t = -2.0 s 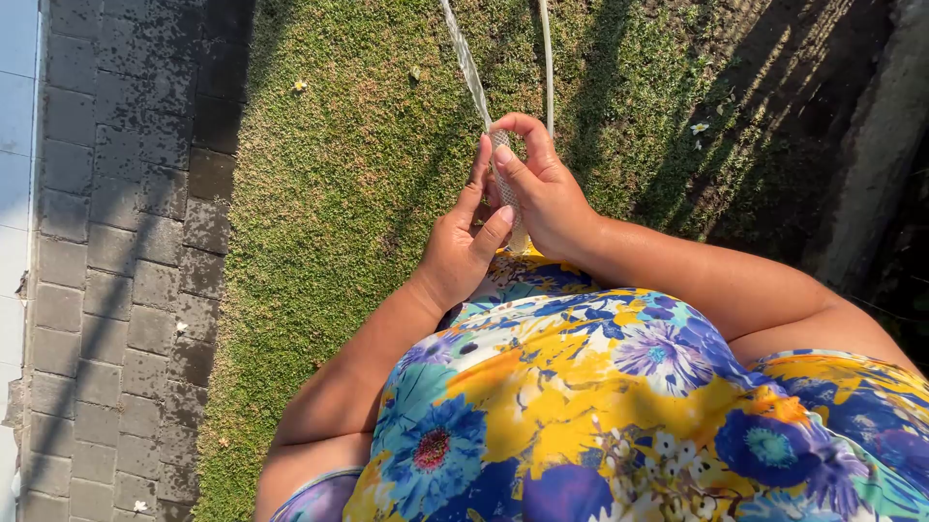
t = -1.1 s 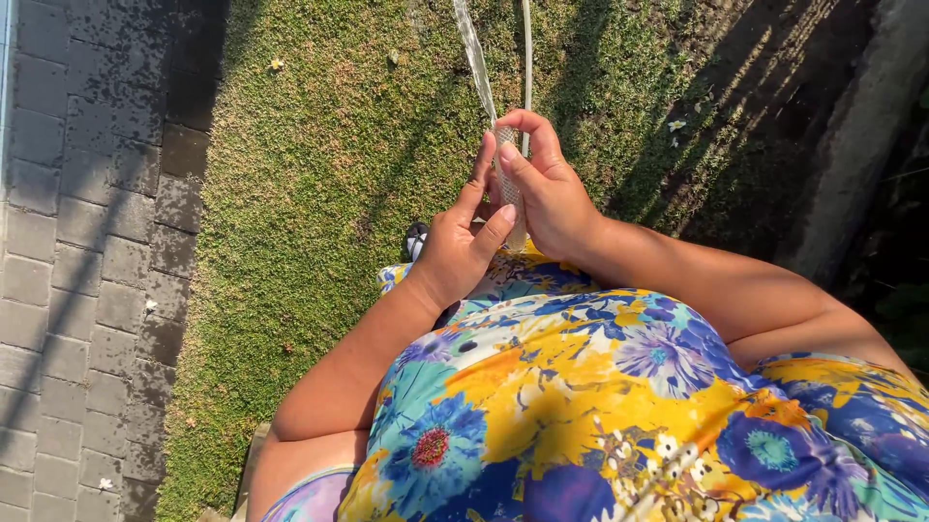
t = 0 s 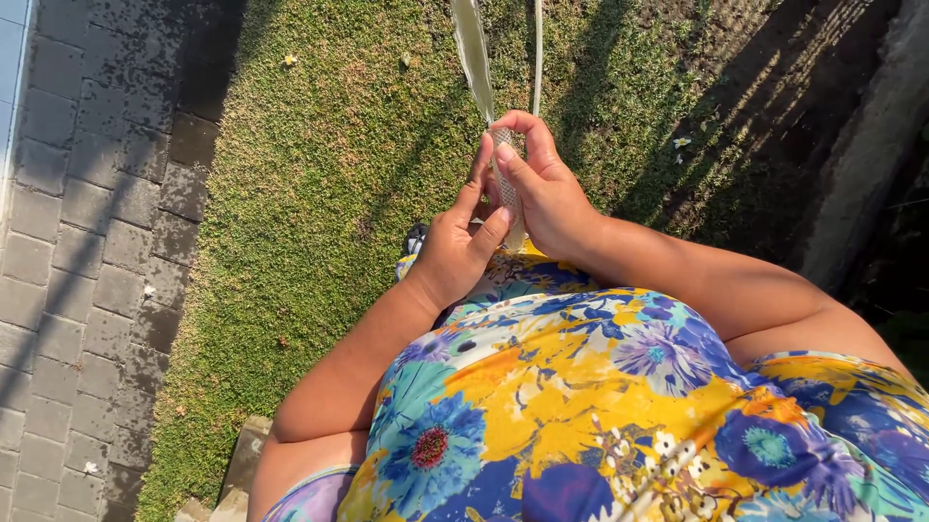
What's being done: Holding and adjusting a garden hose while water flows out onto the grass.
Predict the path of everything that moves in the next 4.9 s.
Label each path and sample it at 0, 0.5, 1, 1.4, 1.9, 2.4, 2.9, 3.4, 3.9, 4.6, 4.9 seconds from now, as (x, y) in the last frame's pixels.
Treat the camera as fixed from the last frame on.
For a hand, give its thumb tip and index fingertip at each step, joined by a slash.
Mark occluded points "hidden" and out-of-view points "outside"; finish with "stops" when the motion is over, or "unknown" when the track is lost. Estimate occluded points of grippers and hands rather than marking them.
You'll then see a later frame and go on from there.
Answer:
translucent garden hose: (508, 188) (498, 187) (495, 184) (495, 186) (484, 192) (471, 194) (478, 190) (420, 141) (278, 63) (240, 4) outside
left hand: (509, 216)/(481, 141) (501, 214)/(469, 139) (499, 212)/(464, 138) (497, 212)/(465, 138) (488, 220)/(451, 149) (475, 222)/(437, 152) (480, 218)/(444, 146) (417, 169)/(390, 96) (276, 85)/(257, 14) (237, 27)/outside (254, 13)/outside
right hand: (503, 150)/(499, 128) (491, 150)/(487, 128) (488, 148)/(484, 125) (487, 150)/(482, 127) (475, 158)/(469, 136) (459, 161)/(454, 138) (467, 154)/(462, 132) (411, 104)/(412, 85) (270, 21)/(278, 6) outside outside

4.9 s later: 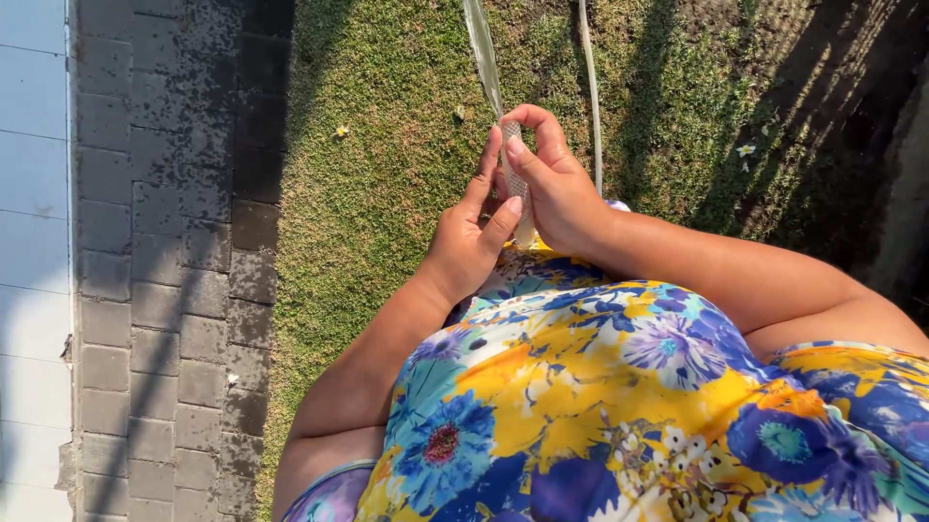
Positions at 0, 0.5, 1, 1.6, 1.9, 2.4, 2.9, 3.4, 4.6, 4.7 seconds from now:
translucent garden hose: (517, 180) (531, 169) (528, 173) (564, 168) (581, 164) (588, 162) (598, 156) (625, 141) (663, 101) (655, 92)
left hand: (519, 208)/(490, 134) (535, 198)/(505, 125) (532, 200)/(497, 128) (566, 193)/(535, 119) (583, 189)/(554, 114) (589, 188)/(556, 114) (601, 181)/(564, 107) (629, 165)/(595, 93) (669, 129)/(628, 57) (661, 118)/(622, 42)
right hand: (514, 145)/(509, 122) (529, 136)/(523, 110) (523, 138)/(518, 114) (561, 132)/(557, 109) (580, 126)/(575, 102) (585, 124)/(577, 101) (590, 119)/(583, 96) (620, 103)/(612, 81) (660, 62)/(648, 41) (652, 52)/(640, 31)

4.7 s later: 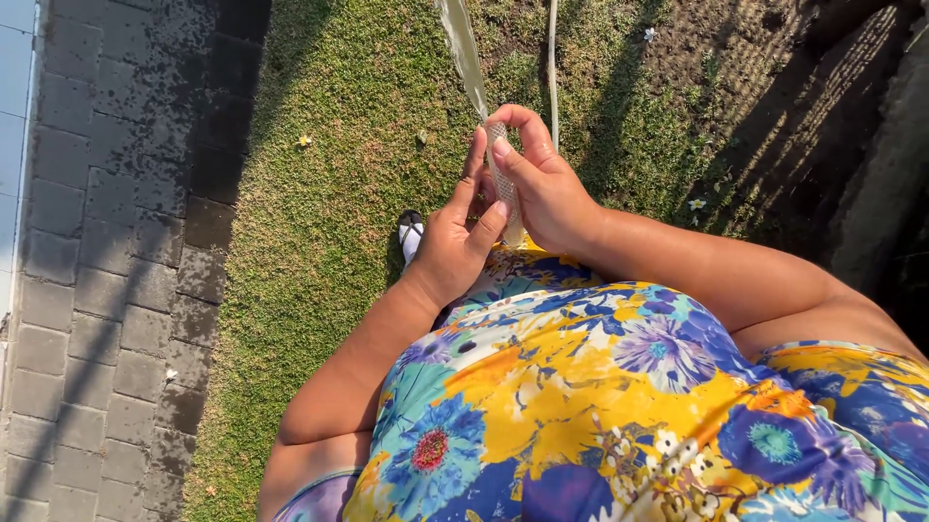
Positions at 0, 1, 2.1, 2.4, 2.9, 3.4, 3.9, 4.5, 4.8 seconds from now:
translucent garden hose: (504, 183) (300, 101) (268, 90) (272, 96) (272, 99) (271, 95) (289, 99) (363, 132) (426, 196)
left hand: (506, 209)/(473, 134) (301, 130)/(283, 47) (266, 118)/(246, 34) (272, 125)/(250, 41) (274, 128)/(248, 43) (271, 122)/(250, 40) (282, 117)/(282, 48) (347, 144)/(366, 81) (412, 210)/(440, 146)
right hand: (499, 146)/(495, 123) (294, 57)/(303, 35) (259, 47)/(269, 26) (261, 53)/(268, 32) (258, 55)/(265, 33) (259, 53)/(268, 31) (285, 58)/(295, 39) (373, 98)/(384, 77) (443, 168)/(454, 147)

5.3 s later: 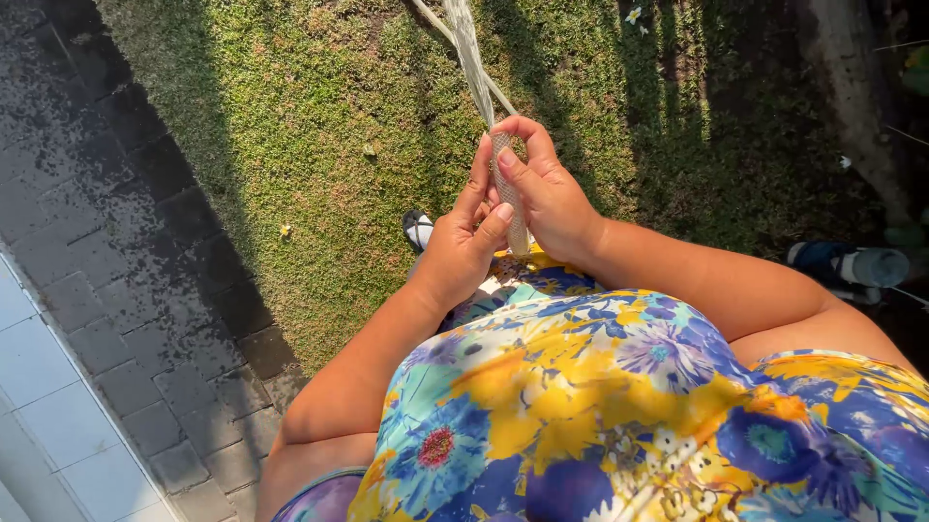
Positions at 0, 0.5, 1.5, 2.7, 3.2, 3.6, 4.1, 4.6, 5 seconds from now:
translucent garden hose: (509, 191) (526, 246) (317, 345) (378, 413) (426, 428) (445, 442) (389, 453) (296, 458) (274, 478)
left hand: (508, 214)/(482, 146) (517, 267)/(498, 209) (296, 398)/(298, 362) (358, 415)/(349, 371) (400, 439)/(389, 398) (415, 456)/(405, 413) (364, 452)/(354, 409) (267, 474)/(264, 430) (250, 483)/(251, 435)
right hand: (505, 155)/(498, 132) (519, 213)/(507, 187) (305, 348)/(307, 333) (354, 388)/(349, 367) (407, 407)/(394, 387) (423, 420)/(412, 403) (360, 430)/(357, 413) (272, 436)/(271, 418) (249, 455)/(245, 438)

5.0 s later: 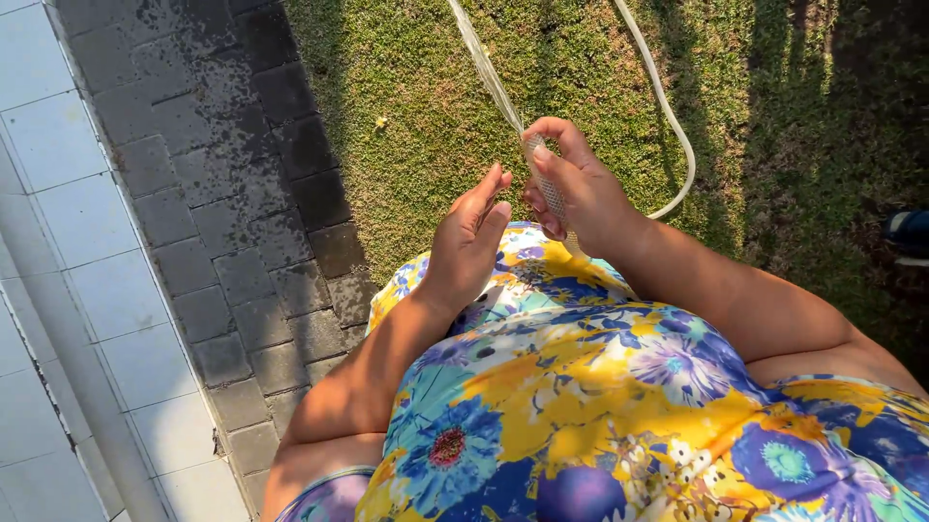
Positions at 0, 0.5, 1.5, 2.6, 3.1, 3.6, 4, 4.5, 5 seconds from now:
translucent garden hose: (550, 191) (566, 211) (559, 226) (484, 247) (453, 258) (451, 191) (474, 93) (499, 28) (502, 4)
left hand: (505, 209)/(499, 169) (528, 215)/(521, 173) (522, 234)/(517, 193) (451, 249)/(450, 208) (421, 260)/(421, 218) (424, 201)/(426, 164) (452, 117)/(444, 81) (475, 57)/(463, 22) (467, 29)/outside
right hand: (539, 151)/(525, 142) (557, 172)/(543, 159) (550, 189)/(537, 173) (473, 208)/(462, 200) (440, 221)/(435, 206) (434, 153)/(433, 148) (458, 49)/(452, 47) outside outside

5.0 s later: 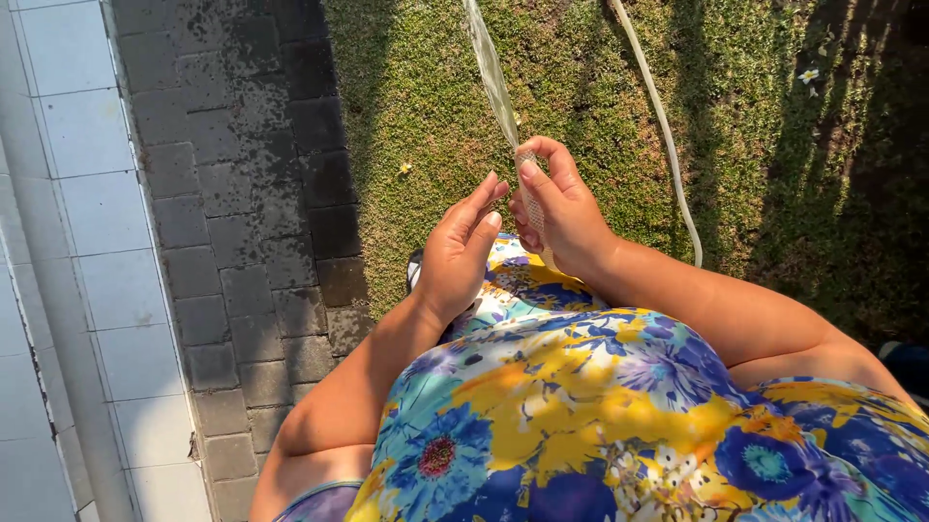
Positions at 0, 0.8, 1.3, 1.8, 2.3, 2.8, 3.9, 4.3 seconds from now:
translucent garden hose: (533, 206) (456, 198) (442, 202) (448, 202) (447, 208) (448, 212) stops
left hand: (497, 221)/(496, 177) (413, 211)/(420, 166) (402, 210)/(411, 167) (411, 210)/(418, 168) (411, 215)/(417, 175) (412, 220)/(417, 178) stops
right hand: (526, 169)/(521, 154) (451, 159)/(449, 144) (433, 162)/(434, 149) (438, 164)/(437, 149) (435, 169)/(434, 156) (437, 176)/(435, 161) stops

